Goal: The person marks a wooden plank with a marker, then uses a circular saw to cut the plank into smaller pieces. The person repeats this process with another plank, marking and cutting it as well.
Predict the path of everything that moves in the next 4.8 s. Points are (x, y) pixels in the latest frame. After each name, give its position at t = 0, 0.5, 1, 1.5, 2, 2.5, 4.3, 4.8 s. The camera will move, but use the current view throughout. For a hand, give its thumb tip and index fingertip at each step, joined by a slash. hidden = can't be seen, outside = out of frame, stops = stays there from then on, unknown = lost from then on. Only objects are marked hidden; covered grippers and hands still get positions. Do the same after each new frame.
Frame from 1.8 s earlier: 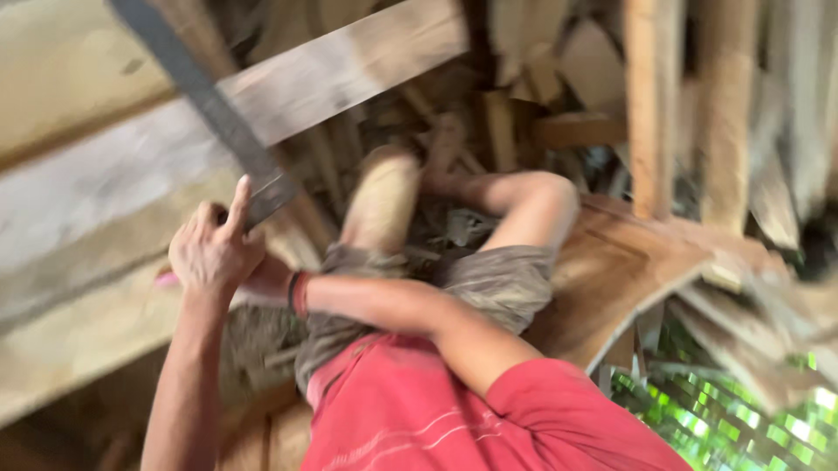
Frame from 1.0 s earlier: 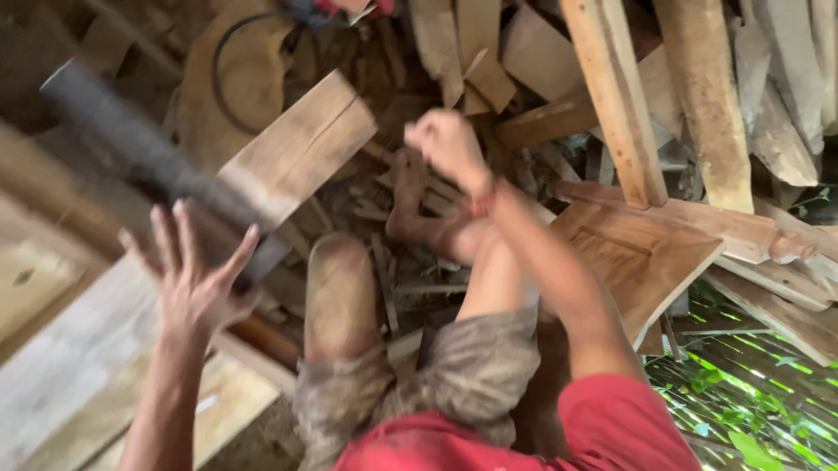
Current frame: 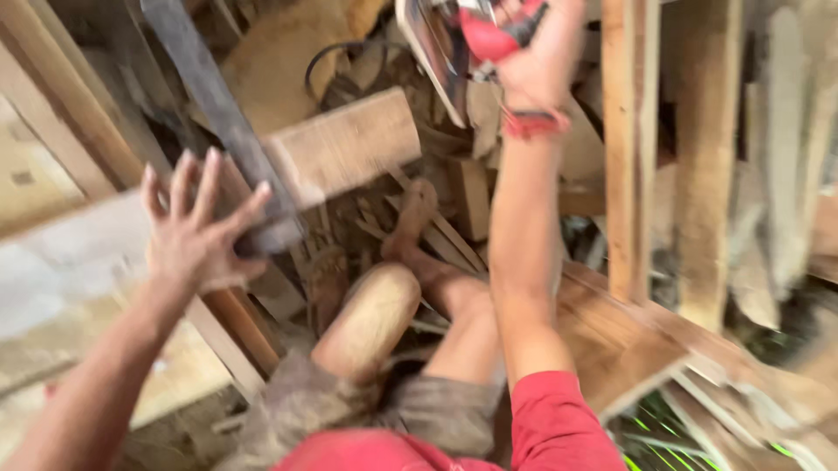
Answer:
long grey wooden plank: (124, 242) (115, 230) (99, 245) (95, 251) (76, 261) (49, 271) (38, 287) outside
dark metal try square: (229, 124) (234, 116) (244, 133) (243, 148) (233, 144) (248, 220) (199, 148) (252, 156)
red circular saw: (423, 88) (429, 221) (397, 226) (388, 231) (377, 210) (366, 173) hidden outside
left hand: (259, 274)/(266, 190) (253, 257)/(267, 173) (256, 260)/(260, 170) (247, 262)/(254, 173) (244, 267)/(249, 179) (238, 268)/(246, 187) (243, 273)/(245, 204) (223, 260)/(242, 231)

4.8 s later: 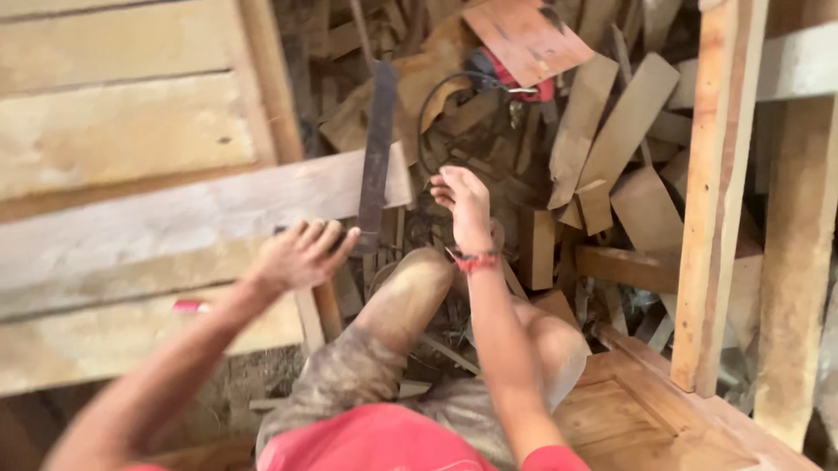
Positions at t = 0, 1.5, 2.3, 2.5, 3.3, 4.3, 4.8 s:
long grey wooden plank: (170, 225) (55, 288) outside outside (157, 403) (161, 400) (210, 405)
dark metal try square: (376, 164) (114, 79) stops
pink-capped marker: (196, 306) (468, 253) (479, 291) (504, 288) (486, 295) (425, 355) (422, 364)
left hand: (330, 240)/(349, 221) (7, 297)/(60, 273) outside outside (229, 382)/(197, 369) (190, 312)/(127, 294) (221, 305)/(130, 283)
right hand: (448, 169)/(441, 168) (434, 240)/(435, 217) (470, 290)/(467, 259) (487, 263)/(485, 243) (460, 300)/(478, 264) (400, 350)/(432, 334) (394, 368)/(423, 343)

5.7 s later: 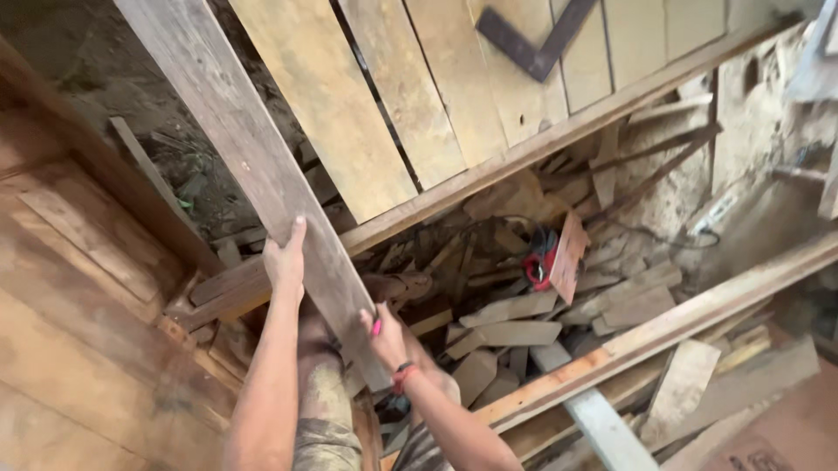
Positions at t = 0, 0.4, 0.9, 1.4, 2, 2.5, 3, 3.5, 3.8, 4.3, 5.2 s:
long grey wooden plank: (249, 150) (257, 128) (291, 174) (234, 85) (261, 122) (284, 151) (294, 151) (290, 160) (303, 185) (307, 198) (307, 198)
pink-capped marker: (377, 324) (402, 312) (387, 318) (398, 309) (394, 299) (397, 274) (389, 267) (394, 267) (355, 280) (364, 274) (355, 277)
left hand: (304, 218)/(296, 224) (309, 178)/(277, 175) (292, 180)/(269, 165) (292, 165)/(267, 164) (284, 172)/(286, 169) (305, 173)/(227, 158) (317, 176)/(215, 158) (317, 179)/(219, 159) (288, 221)/(281, 221) (285, 297)/(261, 305) (244, 299)/(197, 319)
right hand: (363, 308)/(372, 307) (384, 294)/(394, 291) (379, 298)/(392, 300) (380, 297)/(389, 293) (374, 285)/(383, 279) (382, 259)/(376, 254) (370, 246)/(365, 242) (374, 251)/(372, 244) (336, 269)/(338, 260) stops

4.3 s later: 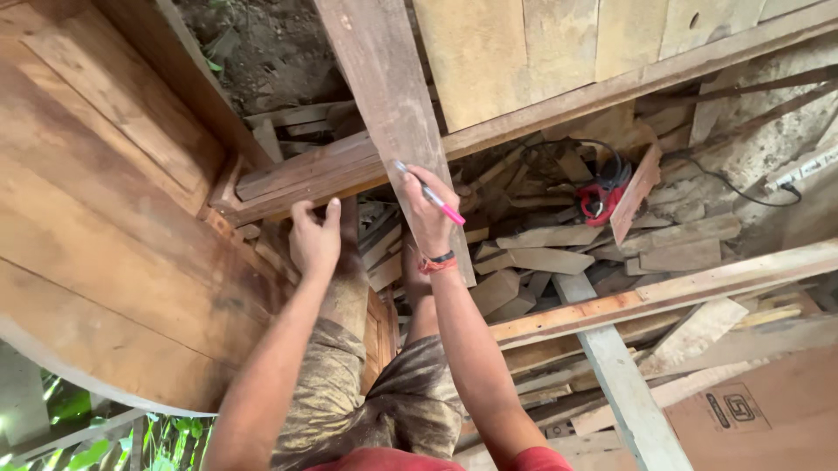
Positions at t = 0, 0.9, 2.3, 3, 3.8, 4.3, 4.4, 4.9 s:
long grey wooden plank: (390, 92) (390, 92) (390, 92) (353, 13) (349, 54) (519, 92) (579, 75) (492, 40)
pink-capped marker: (431, 195) (421, 197) (456, 192) (475, 221) (444, 229) (552, 237) (579, 222) (592, 210)
left hand: (333, 201)/(305, 206) (286, 196)/(234, 209) (275, 199)/(222, 217) (275, 192)/(222, 192) (342, 13)/outside (479, 67)/(442, 48) (520, 23)/outside outside
right hand: (406, 177)/(406, 168) (400, 178)/(403, 168) (436, 169)/(436, 160) (464, 198)/(471, 189) (429, 208)/(435, 208) (544, 215)/(533, 222) (570, 198)/(561, 204) (588, 188)/(597, 181)

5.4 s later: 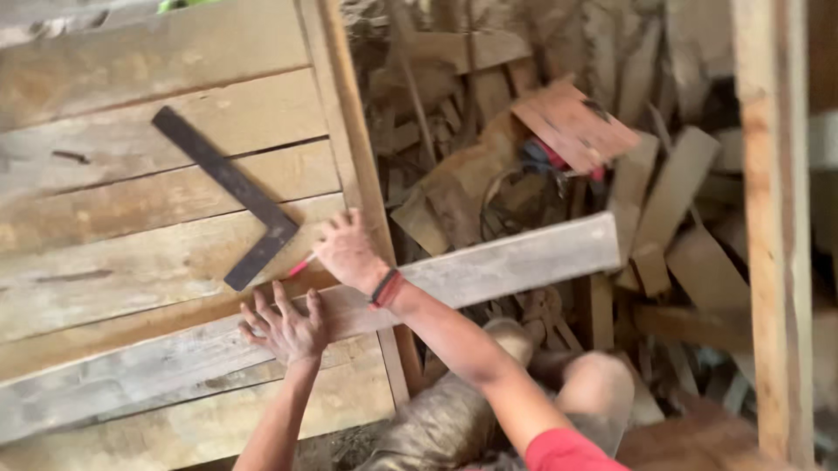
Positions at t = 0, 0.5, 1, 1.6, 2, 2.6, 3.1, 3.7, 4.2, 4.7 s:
long grey wooden plank: (295, 327) (392, 293) (372, 324) (343, 285) (349, 267) (341, 274) (347, 276) stops
red circular saw: (572, 131) (572, 131) (571, 139) (784, 239) (773, 412) (495, 371) (472, 367) (464, 367) (463, 353) (461, 347)
left hand: (310, 290)/(271, 279) (354, 342)/(327, 291) (331, 326)/(311, 297) (367, 322)/(344, 265) (358, 308)/(346, 245) (361, 303)/(354, 250) (375, 304)/(362, 247) (379, 294)/(365, 245) (383, 310)/(365, 249) (377, 301)/(367, 249)
right hand: (312, 249)/(314, 246) (691, 215)/(680, 216) (596, 150)/(590, 140) (829, 222)/(835, 215) (816, 416)/(831, 395) (509, 383)/(516, 360) (497, 349)/(495, 331) (490, 342)/(489, 335) (486, 330)/(489, 316) (490, 325)/(490, 314)

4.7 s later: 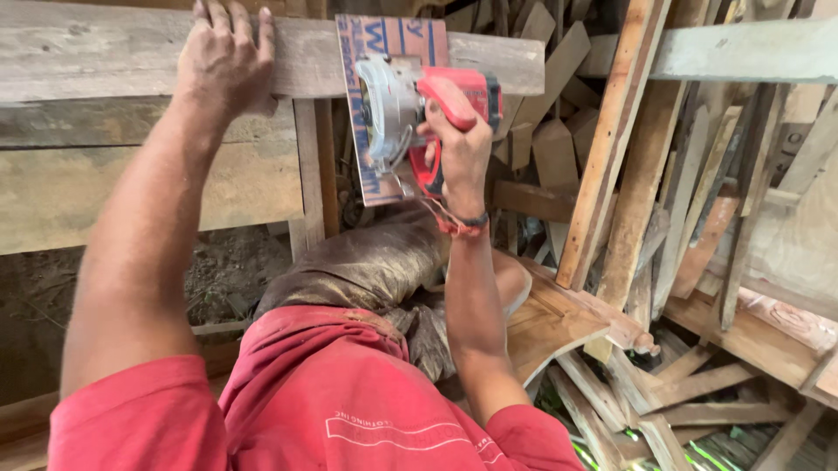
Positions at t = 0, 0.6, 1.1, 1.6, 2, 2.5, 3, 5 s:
long grey wooden plank: (223, 55) (227, 58) (227, 60) (228, 66) (229, 74) (215, 72) (199, 69) hidden
red circular saw: (412, 111) (444, 140) (422, 130) (420, 113) (415, 98) (417, 82) hidden (415, 115)
left hand: (267, 94)/(264, 6) (267, 95)/(264, 6) (270, 101)/(267, 20) (269, 101)/(263, 34) (270, 106)/(259, 55) unknown
right hand: (434, 108)/(429, 103) (471, 138)/(468, 130) (435, 132)/(434, 128) (438, 110)/(438, 99) (440, 87)/(438, 79) (440, 46)/(436, 52) unknown

